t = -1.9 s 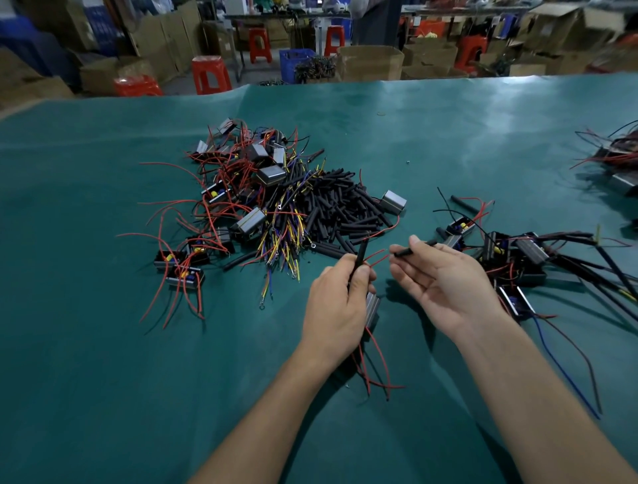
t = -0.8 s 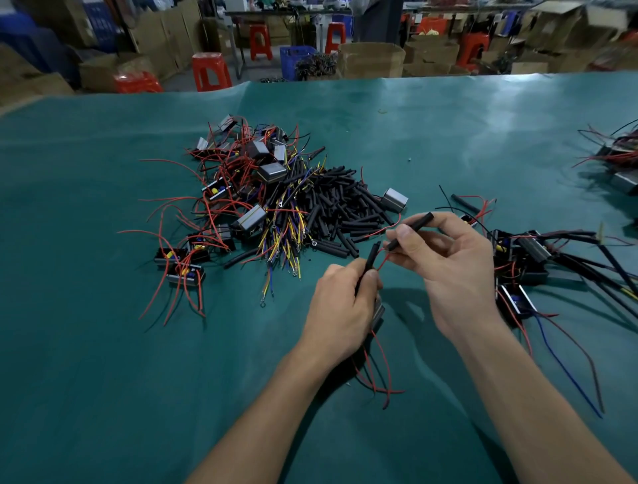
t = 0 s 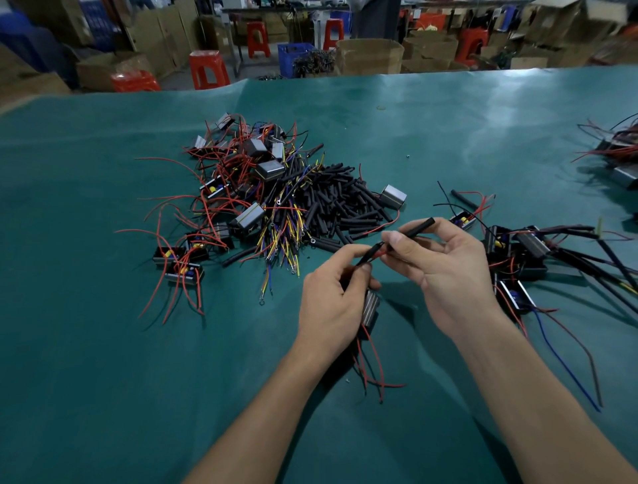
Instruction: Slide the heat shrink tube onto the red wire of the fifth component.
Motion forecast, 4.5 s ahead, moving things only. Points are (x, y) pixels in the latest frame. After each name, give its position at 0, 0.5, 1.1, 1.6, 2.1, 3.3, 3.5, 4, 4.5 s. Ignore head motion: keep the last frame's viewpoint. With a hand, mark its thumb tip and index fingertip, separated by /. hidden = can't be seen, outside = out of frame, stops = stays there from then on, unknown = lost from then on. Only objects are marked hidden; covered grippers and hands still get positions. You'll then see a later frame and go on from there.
grey metal module with red wires: (370, 309) (367, 308) (368, 313) (366, 314) (366, 313) (370, 316) (374, 318) (377, 320) (380, 322)
black heat shrink tube: (411, 234) (408, 235) (403, 238) (402, 241) (400, 244) (391, 244) (382, 245) (389, 268) (382, 255)
left hand: (368, 263)/(379, 249) (363, 259)/(374, 262) (368, 260)/(376, 265) (367, 260)/(374, 273) (367, 258)/(370, 261) (360, 260)/(362, 261) (359, 265)/(359, 245) (366, 285)/(379, 257) (370, 286)/(368, 239)
right hand: (391, 237)/(403, 232) (389, 241)/(396, 235) (378, 243)/(395, 242) (375, 247)/(391, 248) (375, 249)/(390, 252) (371, 254)/(382, 242) (369, 251)/(382, 243) (375, 288)/(380, 274) (370, 269)/(369, 263)

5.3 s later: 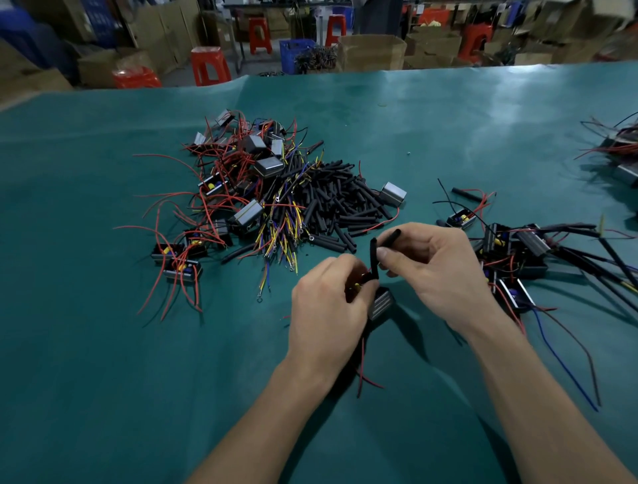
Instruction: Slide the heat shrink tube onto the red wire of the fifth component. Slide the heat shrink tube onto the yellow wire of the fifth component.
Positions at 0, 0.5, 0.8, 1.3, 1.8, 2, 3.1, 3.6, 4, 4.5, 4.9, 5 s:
grey metal module with red wires: (381, 303) (380, 305) (380, 307) (380, 305) (378, 308) (380, 309) (384, 306) (358, 313) (371, 304) stops
black heat shrink tube: (388, 242) (388, 247) (388, 251) (384, 257) (381, 258) (382, 260) (383, 265) (366, 258) (376, 256) (379, 258) stops
left hand: (376, 281)/(363, 280) (361, 283)/(369, 272) (367, 280)/(370, 278) (381, 271)/(378, 261) (380, 270)/(382, 264) (382, 270)/(380, 266) (382, 282)/(373, 268) (363, 266)/(370, 266) (365, 264)/(364, 273) (366, 265)/(367, 262) (372, 269)/(364, 272) (372, 270)/(365, 273)
right hand: (378, 253)/(376, 249) (379, 260)/(374, 254) (379, 267)/(374, 258) (378, 268)/(370, 249) (391, 263)/(374, 248) (393, 240)/(389, 237) (387, 242)/(391, 231) (372, 246)/(374, 239) (360, 210)/(353, 207) (278, 234)/(266, 236) (265, 198)/(259, 195) (268, 199)/(260, 198)

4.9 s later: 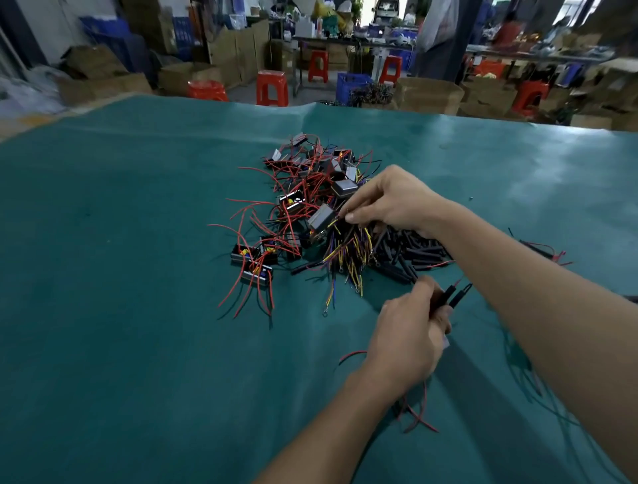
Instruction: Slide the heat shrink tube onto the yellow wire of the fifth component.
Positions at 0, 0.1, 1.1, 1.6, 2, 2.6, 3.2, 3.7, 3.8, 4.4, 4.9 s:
black heat shrink tube: (457, 298) (457, 298) (458, 300) (456, 297) (455, 298) (454, 300) (446, 300) (446, 300) (447, 299) (449, 301) (444, 304)
black sleeved cable with yellow and blue wires: (337, 222) (339, 223) (527, 395) (543, 391) (527, 388) (509, 386) (473, 377) (465, 365) (464, 363) (456, 362) (457, 363)
left hand: (445, 307)/(438, 308) (445, 307)/(439, 309) (443, 305)/(445, 309) (441, 305)/(444, 308) (440, 304)/(443, 307) (442, 307)/(453, 293) (442, 310)/(446, 306) (438, 308)/(446, 303) (440, 308)/(447, 302) (443, 312)/(450, 293) (443, 313)/(466, 297)
right hand: (347, 221)/(342, 217) (350, 222)/(344, 220) (547, 457)/(558, 433) (550, 412)/(540, 351) (471, 325)/(483, 329) (474, 306)/(481, 314) (471, 303)/(472, 307) (468, 303)/(470, 286) (468, 303)/(470, 288) (469, 299)/(476, 294) (468, 297)/(471, 300)

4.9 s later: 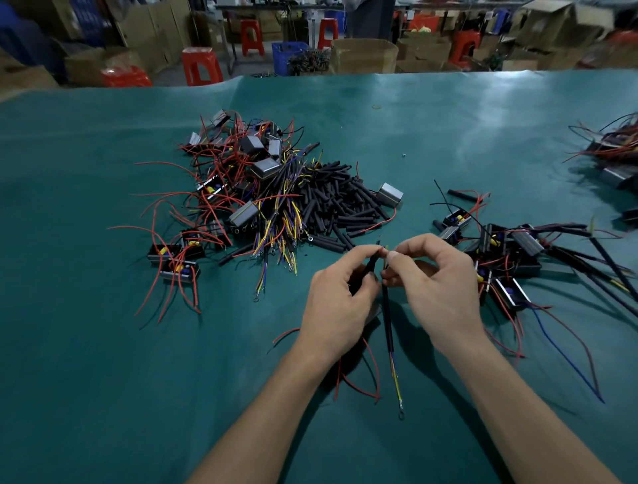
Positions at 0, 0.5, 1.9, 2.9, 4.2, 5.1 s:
black heat shrink tube: (370, 266) (361, 271) (367, 281) (366, 279) (373, 279) (370, 270)
black sleeved cable with yellow and blue wires: (388, 321) (385, 321) (412, 336) (405, 339) (400, 336) (388, 333)
left hand: (370, 275)/(389, 255) (364, 277)/(384, 250) (386, 274)/(387, 267) (382, 272)/(388, 268) (385, 277)/(389, 281) (377, 273)/(389, 254)
right hand: (392, 255)/(394, 258) (390, 256)/(389, 255) (392, 266)/(388, 262) (394, 269)/(394, 275) (400, 266)/(401, 278) (400, 253)/(397, 249)

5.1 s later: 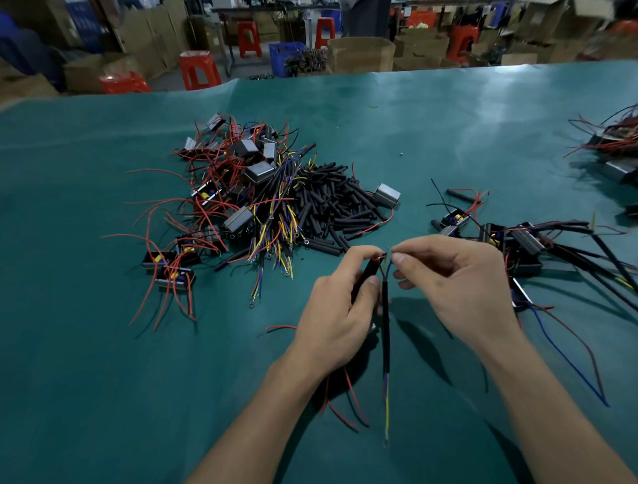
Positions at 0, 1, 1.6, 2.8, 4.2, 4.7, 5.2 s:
black sleeved cable with yellow and blue wires: (386, 337) (375, 341) (368, 343) (370, 346) (372, 346) (370, 347) (374, 353)
left hand: (373, 277)/(385, 257) (380, 269)/(383, 260) (376, 274)/(376, 269) (377, 271)/(380, 272) (384, 276)/(385, 278) (380, 276)/(382, 279) (387, 283)/(389, 280)
right hand: (396, 255)/(393, 251) (396, 259)/(393, 259) (387, 264)/(385, 261) (386, 268)/(389, 280) (393, 274)/(398, 288) (393, 272)/(392, 283) (395, 281)/(398, 288)

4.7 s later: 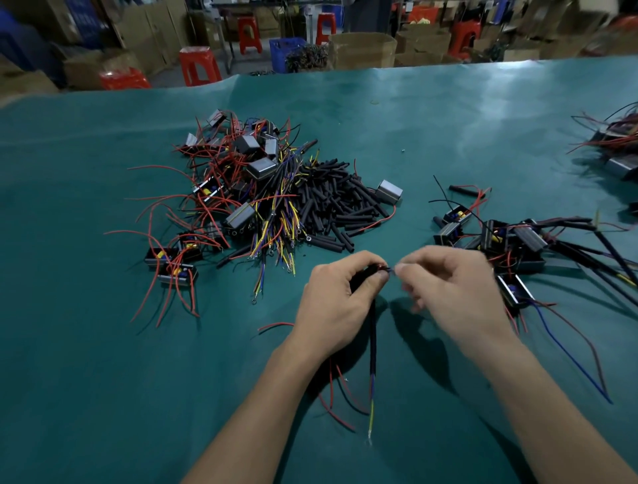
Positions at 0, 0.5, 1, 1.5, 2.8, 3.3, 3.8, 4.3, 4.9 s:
grey metal module with red wires: hidden hidden (355, 328) (349, 320) (331, 330) (332, 324) stops
black heat shrink tube: (363, 275) (368, 279) (370, 266) (364, 279) (383, 302) stops
black sleeved cable with yellow and blue wires: (373, 344) (378, 350) (405, 334) (451, 323) (477, 335) (481, 334) (479, 340) stops
left hand: (384, 273)/(385, 276) (391, 279)/(392, 277) (372, 271)/(381, 258) (382, 280)/(383, 266) (393, 291)/(397, 287) (393, 293)/(397, 289) (391, 286)/(393, 284) (394, 289)/(397, 289) (397, 291)/(398, 288)
right hand: (397, 269)/(396, 280) (398, 278)/(401, 285) (394, 261)/(402, 268) (406, 258)/(403, 263) (412, 292)/(407, 288) (413, 294)/(411, 286) (409, 290)/(409, 283) stops

